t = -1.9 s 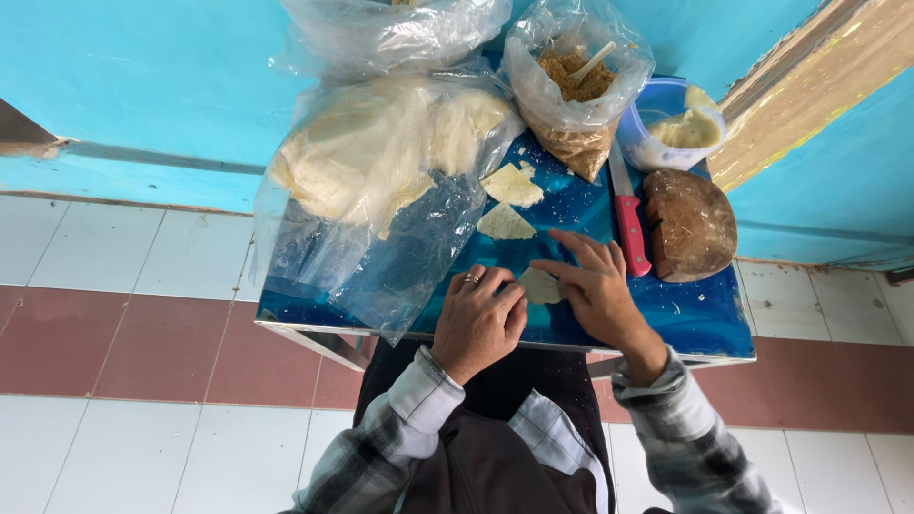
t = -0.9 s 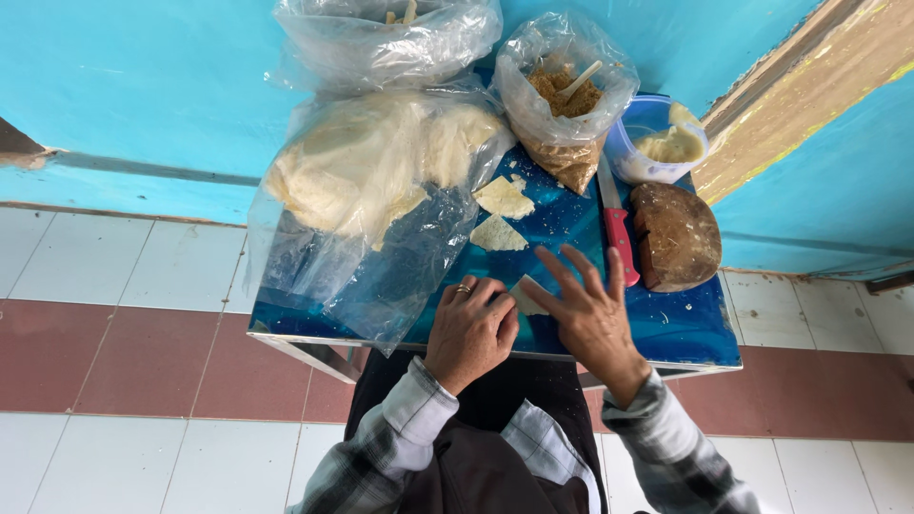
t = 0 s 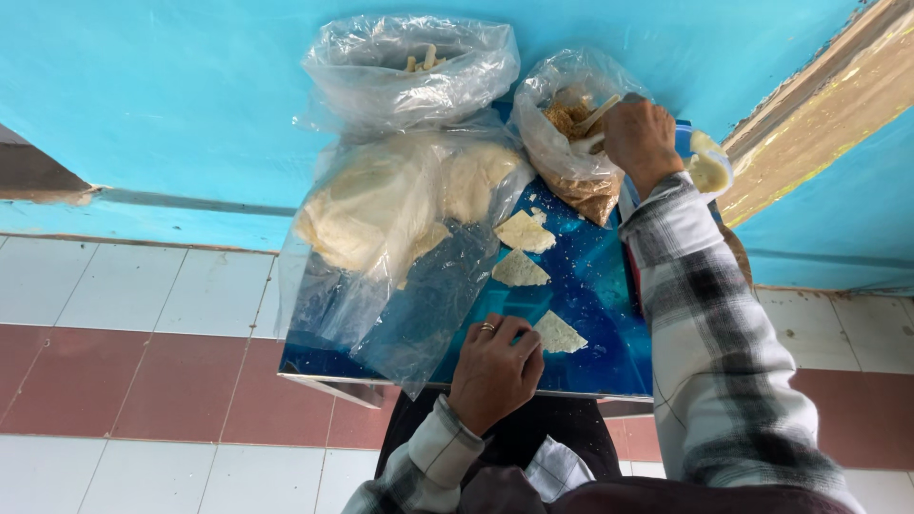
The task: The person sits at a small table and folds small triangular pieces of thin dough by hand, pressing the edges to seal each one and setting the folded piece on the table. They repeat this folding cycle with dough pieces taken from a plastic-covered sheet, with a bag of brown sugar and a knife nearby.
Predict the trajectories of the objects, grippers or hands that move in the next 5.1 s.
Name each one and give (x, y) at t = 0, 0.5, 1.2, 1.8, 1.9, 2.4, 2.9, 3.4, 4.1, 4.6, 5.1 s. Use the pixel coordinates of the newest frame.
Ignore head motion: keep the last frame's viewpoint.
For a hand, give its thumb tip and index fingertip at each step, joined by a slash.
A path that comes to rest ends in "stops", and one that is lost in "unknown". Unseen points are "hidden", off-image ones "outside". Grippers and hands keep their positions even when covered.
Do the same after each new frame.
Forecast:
small white plastic spoon: (591, 141) (583, 132) (579, 131) (581, 133) (589, 129) (610, 144) (577, 329) (581, 336) (587, 347) (624, 269) hidden
left hand: (537, 348)/(534, 346) (537, 349)/(535, 347) (537, 348)/(535, 347) (534, 348)/(533, 346) (534, 348)/(532, 345) (522, 336)/(521, 323) (525, 333)/(517, 331) (526, 337)/(518, 331) (542, 338)/(542, 331) (525, 347)/(519, 332) (531, 338)/(526, 329)
right hand: (610, 135)/(609, 134) (613, 126)/(607, 116) (603, 123)/(597, 119) (606, 126)/(600, 119) (620, 123)/(613, 116) (655, 159)/(647, 150) (625, 336)/(616, 325) (626, 350)/(613, 342) (635, 366)/(625, 357) (682, 291)/(675, 290) (609, 199)/(603, 179)

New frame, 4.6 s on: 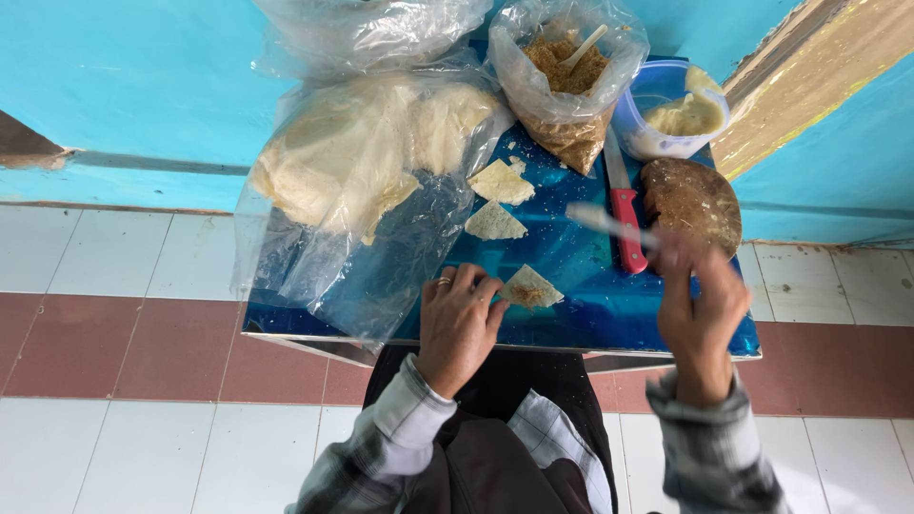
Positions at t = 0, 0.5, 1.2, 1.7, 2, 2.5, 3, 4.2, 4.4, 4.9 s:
triangular dough piece: (531, 288) (531, 288) (532, 285) (534, 284) (527, 285) (528, 283) (521, 282) (527, 267) (527, 265) (528, 258)
left hand: (504, 305)/(497, 290) (510, 296)/(505, 287) (516, 287)/(504, 287) (530, 295)/(526, 279) (517, 304)/(522, 286) (516, 289)/(516, 287) (516, 291)/(512, 287) (523, 270)/(513, 266) (520, 265)/(517, 263) (522, 257)/(519, 255)
right hand: (664, 244)/(657, 243) (591, 147)/(585, 125) (553, 292)/(562, 282) (545, 289)/(559, 275) (539, 307)/(542, 287) (532, 307)/(534, 288) (524, 283)/(533, 268) (531, 266)/(533, 259) (531, 268)/(537, 259) (534, 256)/(536, 252)

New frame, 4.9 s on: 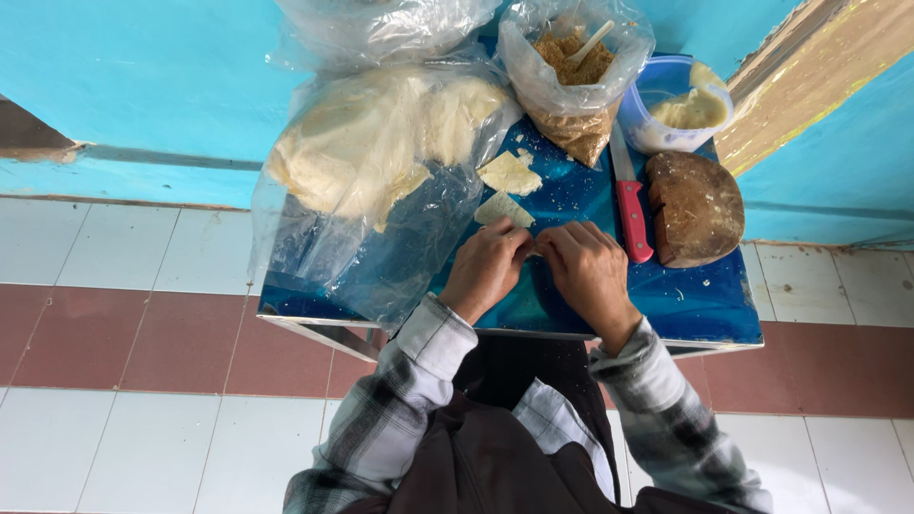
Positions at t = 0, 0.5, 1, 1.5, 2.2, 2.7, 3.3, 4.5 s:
triangular dough piece: (534, 248) (534, 240) (530, 228) hidden hidden hidden hidden hidden
triangular dough piece: (503, 210) (503, 210) (503, 210) (503, 210) (537, 215) (555, 271) (516, 249) (381, 314)
left hand: (528, 249)/(525, 246) (527, 236)/(523, 236) (520, 217)/(519, 224) (498, 215)/(511, 221) (521, 228)/(525, 215) (538, 267)/(538, 257) (506, 240)/(511, 229) (358, 318)/(353, 301)
right hand: (540, 247)/(542, 243) (539, 249)/(540, 229) (531, 234)/(532, 215) unknown

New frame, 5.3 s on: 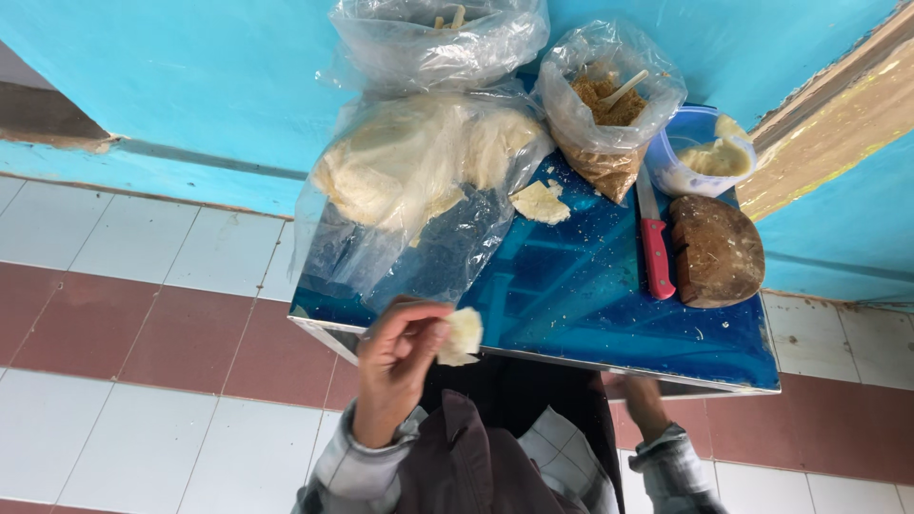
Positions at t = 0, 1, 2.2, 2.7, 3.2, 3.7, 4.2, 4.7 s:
triangular dough piece: (458, 336) (565, 291) stops
left hand: (444, 328)/(446, 311) (539, 293)/(552, 288) (540, 300)/(552, 295) (540, 305)/(549, 296) (536, 310)/(544, 299) (538, 310)/(543, 301) stops
right hand: (598, 373)/(581, 367) (601, 272)/(601, 259) (684, 204)/(675, 169) (588, 303)/(558, 274) (582, 305)/(551, 282) (599, 296)/(567, 273) (592, 318)/(565, 291) (626, 93)/(624, 82)

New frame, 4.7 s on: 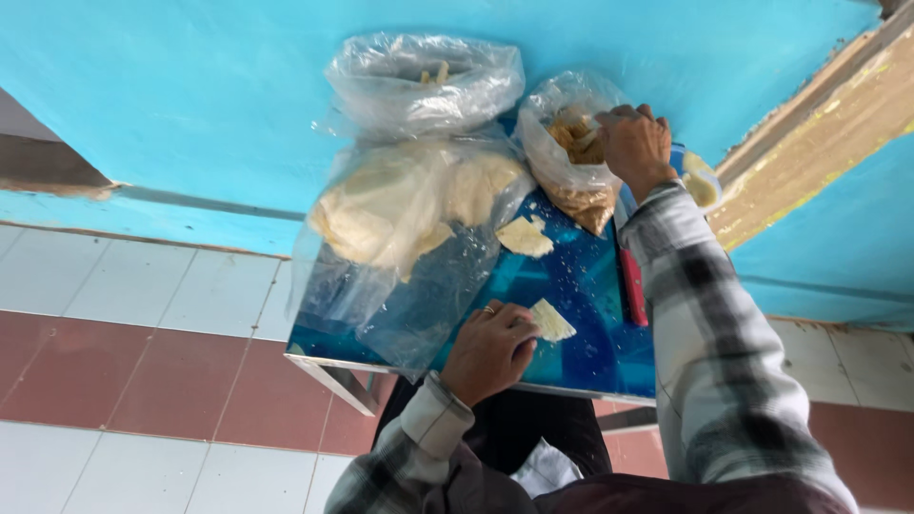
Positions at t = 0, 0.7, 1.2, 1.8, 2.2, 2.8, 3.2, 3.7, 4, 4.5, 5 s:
small white plastic spoon: hidden (583, 150) (588, 154) (607, 146) (611, 148) (598, 229) (569, 323) (571, 320) (571, 322) (575, 324) (574, 310)
left hand: (532, 344)/(536, 335) (527, 330)/(525, 324) (526, 330)/(515, 327) (525, 330)/(513, 325) (524, 331)/(513, 327) (514, 323)/(505, 320) (517, 323)/(509, 319) (517, 323)/(509, 320) (518, 322)/(509, 319) (517, 321)/(509, 320) (519, 329)/(510, 321)
right hand: (602, 132)/(599, 123) (607, 144)/(602, 145) (605, 149)/(605, 149) (639, 149)/(638, 151) (644, 154)/(644, 156) (652, 241)/(640, 240) (608, 324)/(606, 317) (607, 324)/(602, 316) (608, 329)/(600, 320) (611, 338)/(603, 327) (623, 325)/(611, 311)

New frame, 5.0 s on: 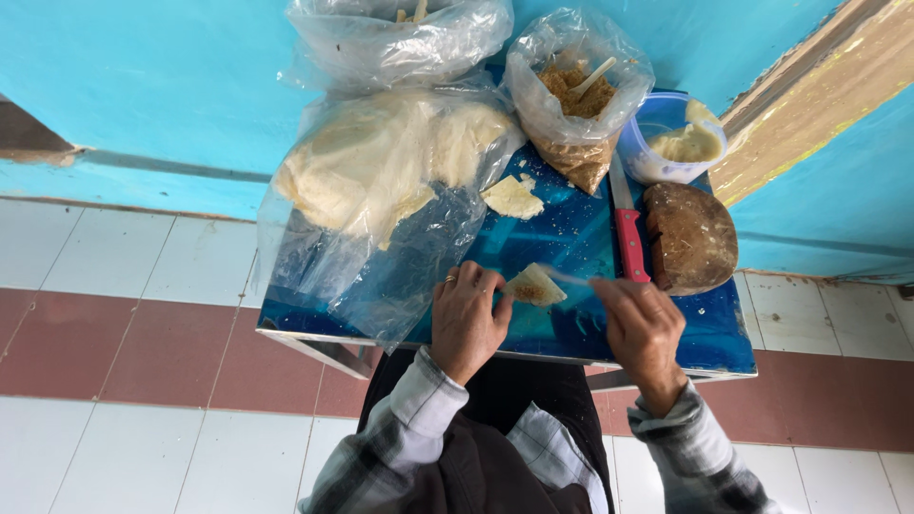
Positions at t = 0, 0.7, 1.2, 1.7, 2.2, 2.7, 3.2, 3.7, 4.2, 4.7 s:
small white plastic spoon: (564, 277) (575, 111) stops
left hand: (508, 296)/(498, 289) (511, 289)/(501, 285) (512, 292)/(502, 288) (512, 293)/(503, 289) (517, 292)/(506, 288) (517, 295)/(510, 281) (518, 292)/(513, 281) (530, 297)/(534, 283) (525, 294)/(527, 287) (528, 277)/(522, 275)
right hand: (615, 291)/(603, 277) (570, 270)/(574, 263) (555, 328)/(548, 307) (583, 321)/(560, 288) (560, 293)/(568, 290) (557, 286)/(566, 280) (557, 286)/(569, 279) (548, 293)/(564, 270) (542, 304)/(541, 281) (533, 283)/(541, 274)

